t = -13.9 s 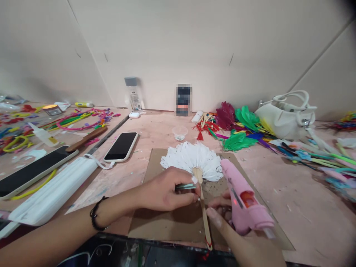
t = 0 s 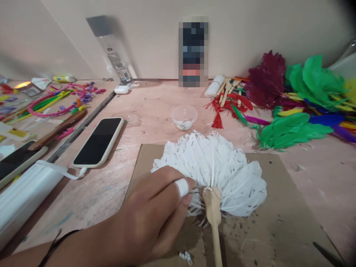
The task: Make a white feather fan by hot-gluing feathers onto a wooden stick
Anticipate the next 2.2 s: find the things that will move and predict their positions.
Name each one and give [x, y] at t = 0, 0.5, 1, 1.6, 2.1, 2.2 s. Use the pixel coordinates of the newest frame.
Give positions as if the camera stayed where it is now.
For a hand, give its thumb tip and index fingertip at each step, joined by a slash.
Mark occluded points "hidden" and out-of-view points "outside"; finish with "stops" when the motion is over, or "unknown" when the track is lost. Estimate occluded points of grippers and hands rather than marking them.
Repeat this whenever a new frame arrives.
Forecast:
light teal tweezers: [194, 191] [179, 257] [182, 256] [192, 263] [192, 261] [190, 253]
left hand: [184, 200]/[198, 196] [181, 266]/outside outside outside outside outside

